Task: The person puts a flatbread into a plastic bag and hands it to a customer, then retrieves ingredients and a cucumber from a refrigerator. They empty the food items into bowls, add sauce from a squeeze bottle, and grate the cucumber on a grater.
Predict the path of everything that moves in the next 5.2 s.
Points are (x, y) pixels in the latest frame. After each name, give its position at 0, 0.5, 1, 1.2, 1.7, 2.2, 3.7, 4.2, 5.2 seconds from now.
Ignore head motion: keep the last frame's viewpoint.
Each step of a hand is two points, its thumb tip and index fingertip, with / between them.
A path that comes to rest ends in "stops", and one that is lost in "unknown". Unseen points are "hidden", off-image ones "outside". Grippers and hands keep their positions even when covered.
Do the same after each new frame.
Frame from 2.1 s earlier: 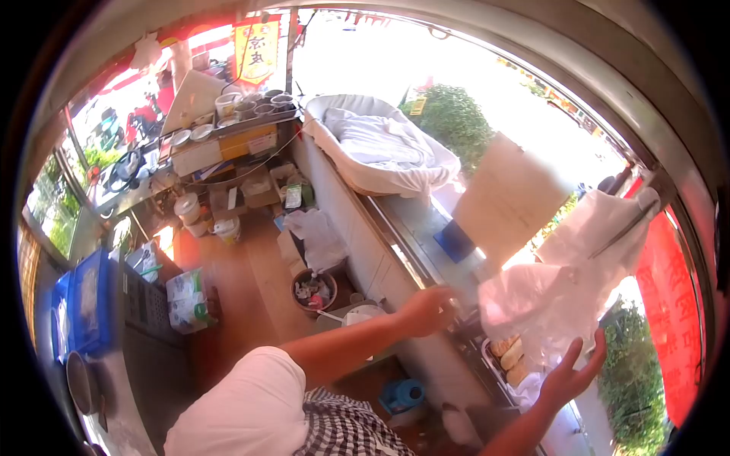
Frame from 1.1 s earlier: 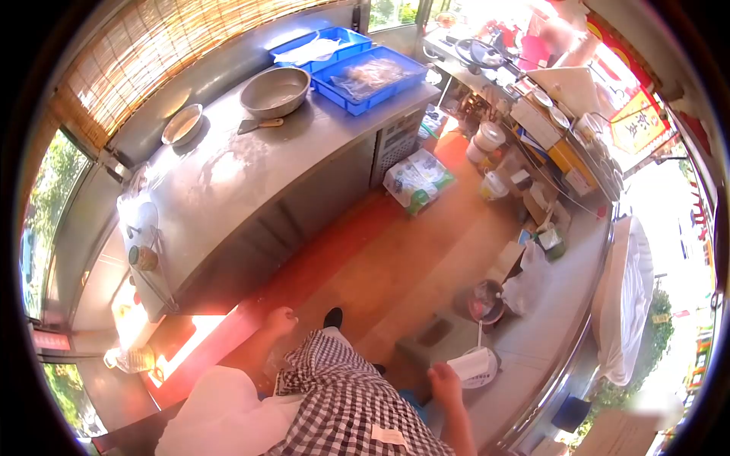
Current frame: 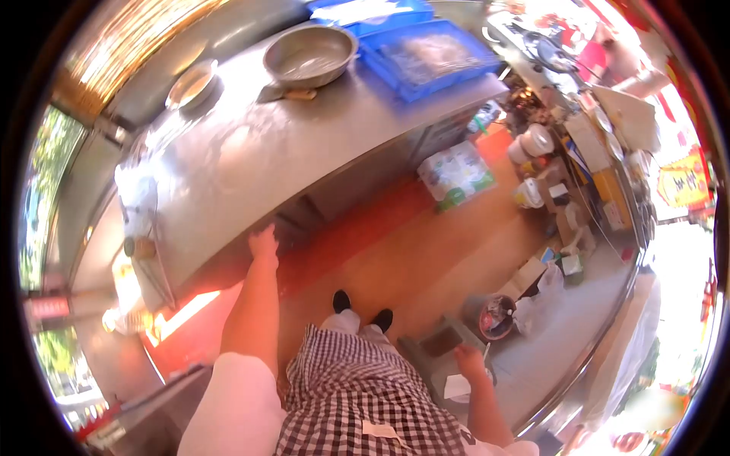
stainless steel refrigerator door: (228, 260) (233, 257) (235, 311) (223, 331) (219, 347) (242, 362) (240, 357) (234, 356) (231, 355)
small clear bag of pale food: hidden hidden hidden hidden hidden hidden hidden (237, 258) (276, 335)
left hand: (274, 224)/(258, 229) (268, 223)/(258, 226) (281, 336)/(266, 340) (252, 366)/(239, 372) (237, 387)/(225, 394) (239, 393)/(228, 398) (240, 398)/(232, 408) (231, 392)/(219, 400) (284, 335)/(278, 333)
right hand: (456, 351)/(458, 350) (431, 314)/(432, 314) (392, 245)/(398, 240) (355, 253)/(357, 245) (255, 271)/(250, 260) (226, 230)/(222, 224) (210, 205)/(204, 198) (228, 245)/(230, 244) (227, 224)/(224, 216)

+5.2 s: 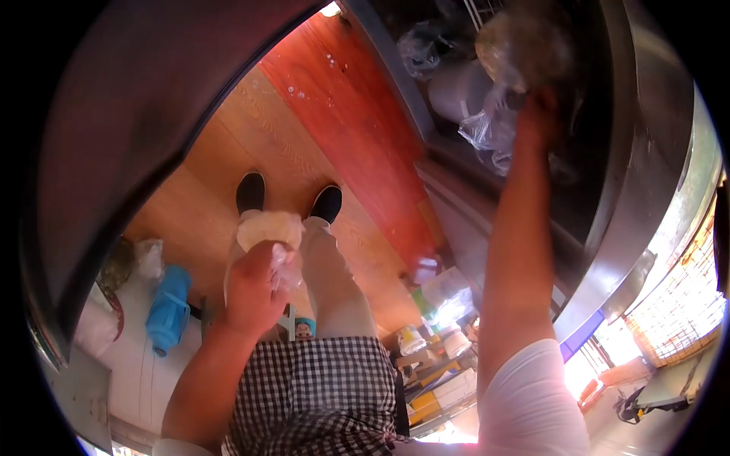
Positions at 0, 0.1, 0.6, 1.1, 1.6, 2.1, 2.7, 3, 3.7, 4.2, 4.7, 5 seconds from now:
small clear bag of pale food: (269, 234) (272, 245) (288, 255) (281, 248) (281, 246) (280, 243) (279, 242) (286, 242) (304, 236) (366, 243) (330, 260) (288, 235)
small clear bag of pale food: hidden hidden hidden hidden hidden hidden hidden hidden (527, 122) (478, 213) (388, 258) (344, 238)
left hand: (286, 268)/(288, 253) (280, 277)/(281, 267) (294, 290)/(299, 281) (288, 282)/(292, 275) (288, 278)/(292, 273) (288, 280)/(292, 270) (288, 280)/(291, 271) (292, 278)/(297, 270) (317, 280)/(318, 269) (384, 299)/(408, 221) (371, 328)/(392, 263) (327, 309)/(333, 287)
right hand: (529, 89)/(539, 85) (533, 74)/(545, 67) (541, 59)/(552, 58) (550, 85)/(558, 77) (544, 60)/(551, 55) (551, 48)/(564, 44) (564, 48)/(579, 49) (556, 58)/(567, 55) (552, 138)/(562, 136) (520, 254)/(506, 251) (397, 311)/(393, 300) (337, 301)/(335, 285)

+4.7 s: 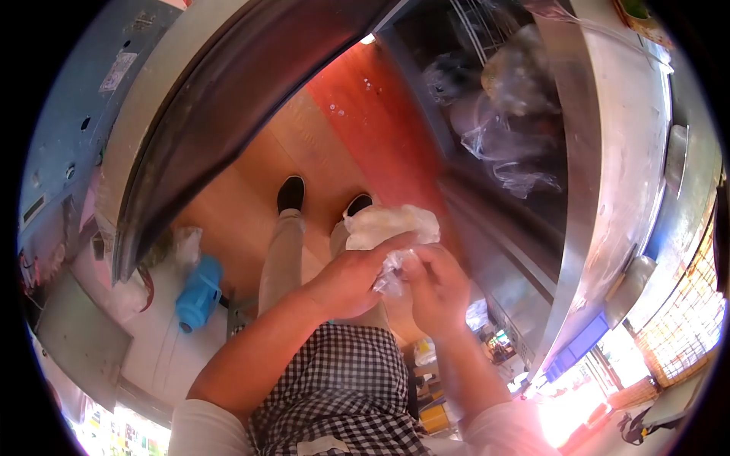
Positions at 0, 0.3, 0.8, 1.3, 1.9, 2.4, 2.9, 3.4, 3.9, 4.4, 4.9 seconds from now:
small clear bag of pale food: (365, 228) (335, 212) (303, 200) (312, 203) (314, 197) (318, 194) (318, 195) (312, 195) (308, 186) (318, 174) (322, 182)
small clear bag of pale food: (405, 227) (376, 213) (333, 204) (339, 204) (340, 195) (344, 193) (344, 195) (338, 193) (331, 185) (341, 173) (343, 183)
cucumber with a cut end: hidden hidden hidden hidden hidden hidden hidden (471, 110) (395, 101) (305, 182) (317, 198)
left hand: (389, 283)/(408, 233) (358, 269)/(364, 253) (320, 234)/(322, 225) (326, 232)/(324, 225) (330, 225)/(329, 214) (333, 222)/(332, 213) (333, 219)/(332, 212) (324, 218)/(325, 211) (320, 193)/(322, 198) (320, 192)/(323, 189) (323, 195)/(322, 186)
right hand: (409, 260)/(406, 253) (368, 250)/(368, 240) (434, 98)/(435, 95) (444, 79)/(451, 78) (434, 66)/(448, 72) (431, 62)/(443, 64) (449, 74)/(449, 74) (441, 133)/(443, 125) (411, 124)/(410, 119) (335, 200)/(339, 192) (458, 91)/(462, 82)

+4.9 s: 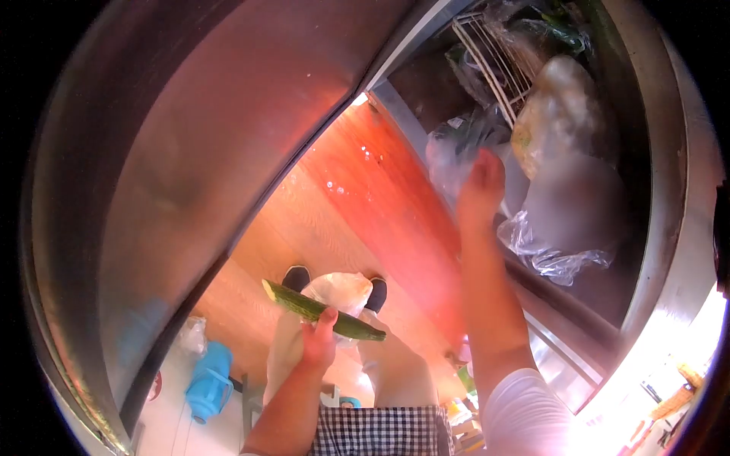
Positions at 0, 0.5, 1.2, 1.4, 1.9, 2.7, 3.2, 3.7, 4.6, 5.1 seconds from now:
stainless steel refrigerator door: (200, 148) (200, 148) (200, 148) (200, 148) (200, 148) (200, 148) (221, 154) (335, 182) (555, 307) (555, 307)
small clear bag of pale food: (326, 292) (330, 290) (328, 289) (328, 291) (315, 321) outside hidden hidden outside outside
small clear bag of pale food: (351, 291) (355, 291) (353, 289) (352, 290) (341, 320) outside hidden hidden outside outside
cucumber with a cut end: (323, 312) (327, 311) (326, 310) (326, 311) (314, 342) outside hidden hidden hidden outside
whole green cucumber: hidden hidden hidden hidden (472, 193) hidden hidden (112, 387) outside outside
left hand: (329, 310)/(327, 295) (339, 306)/(335, 298) (338, 305)/(339, 302) (337, 306)/(334, 296) (327, 338)/(318, 323) outside unknown
right hand: (480, 163)/(482, 150) (440, 158)/(444, 151) (447, 148)/(452, 145) (470, 146)/(472, 142) (484, 231)/(486, 227) unknown

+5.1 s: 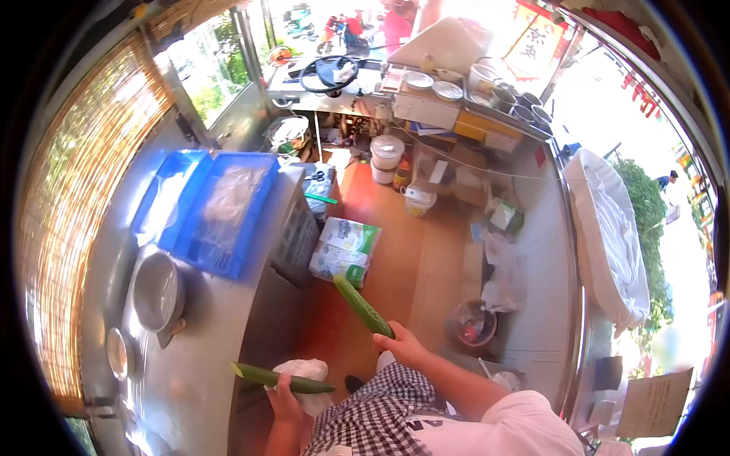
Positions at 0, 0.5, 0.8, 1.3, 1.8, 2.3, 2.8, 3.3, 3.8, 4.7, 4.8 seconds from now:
small clear bag of pale food: (302, 385) (357, 257) (384, 197) (393, 119) (388, 118) (393, 95) (410, 90) (410, 107) (416, 80) (420, 75) (423, 70)
small clear bag of pale food: (310, 370) (375, 215) (401, 158) (411, 99) (401, 90) (404, 73) (423, 70) (423, 86) (425, 61) (431, 61) (435, 56)
cucumber with a cut end: (283, 381) (353, 207) (384, 145) (398, 89) (390, 81) (395, 66) (416, 62) (449, 77) (452, 87) (461, 79) (463, 78)
whole green cucumber: (364, 308) (438, 195) (456, 133) (465, 91) (458, 73) stops
left hand: (284, 375)/(285, 368) (354, 204)/(354, 206) (386, 144)/(383, 148) (399, 87)/(395, 91) (390, 81)/(386, 87) (400, 66)/(396, 72) (421, 62)/(419, 67) (421, 76)/(417, 84) (420, 48)/(420, 54) (431, 50)/(426, 53) (435, 47)/(431, 49)
right hand: (377, 337)/(379, 337) (454, 199)/(455, 206) (466, 131)/(466, 136) (466, 83)/(469, 88) (459, 65)/(461, 70) (459, 70)/(468, 78) (434, 64)/(435, 66) (447, 80)/(451, 85) (451, 89)/(453, 96) (458, 81)/(459, 86) (460, 81)/(461, 86)

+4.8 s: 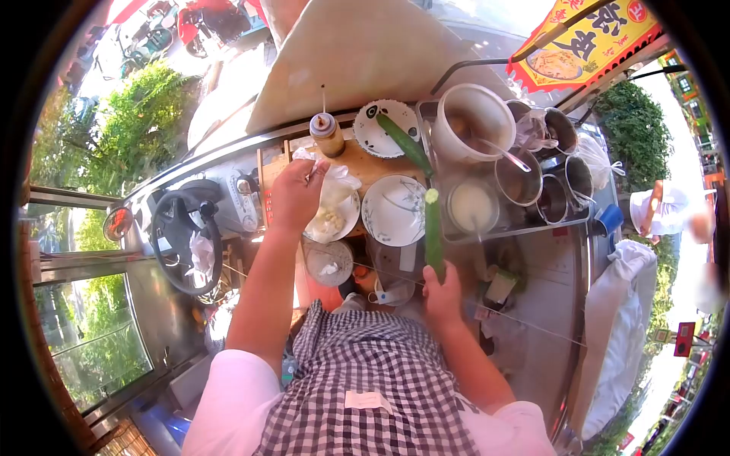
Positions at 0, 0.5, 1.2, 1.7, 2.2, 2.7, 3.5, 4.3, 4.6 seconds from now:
small clear bag of pale food: (326, 218) (325, 205) (325, 205) (320, 212) (308, 211) (299, 210) (300, 203) (297, 200) (303, 207)
small clear bag of pale food: (339, 185) (413, 207) (391, 207) stops
cucumber with a cut end: (435, 236) (453, 233) (419, 224) (397, 207) (383, 200) (384, 207) stops
left hand: (328, 165)/(317, 172) (405, 201)/(402, 194) (349, 224)/(345, 219) (306, 212)/(302, 206) (296, 224)/(297, 222) (290, 224)/(293, 209) (297, 240)/(298, 221) (280, 205)/(271, 209) (268, 190)/(264, 206)
right hand: (428, 267)/(431, 265) (450, 265)/(454, 259) (419, 258)/(427, 245) (395, 236)/(410, 223) (365, 225)/(373, 207) (300, 220)/(302, 209) (287, 209)/(296, 202) (285, 220)/(298, 202) (287, 248)/(293, 231)

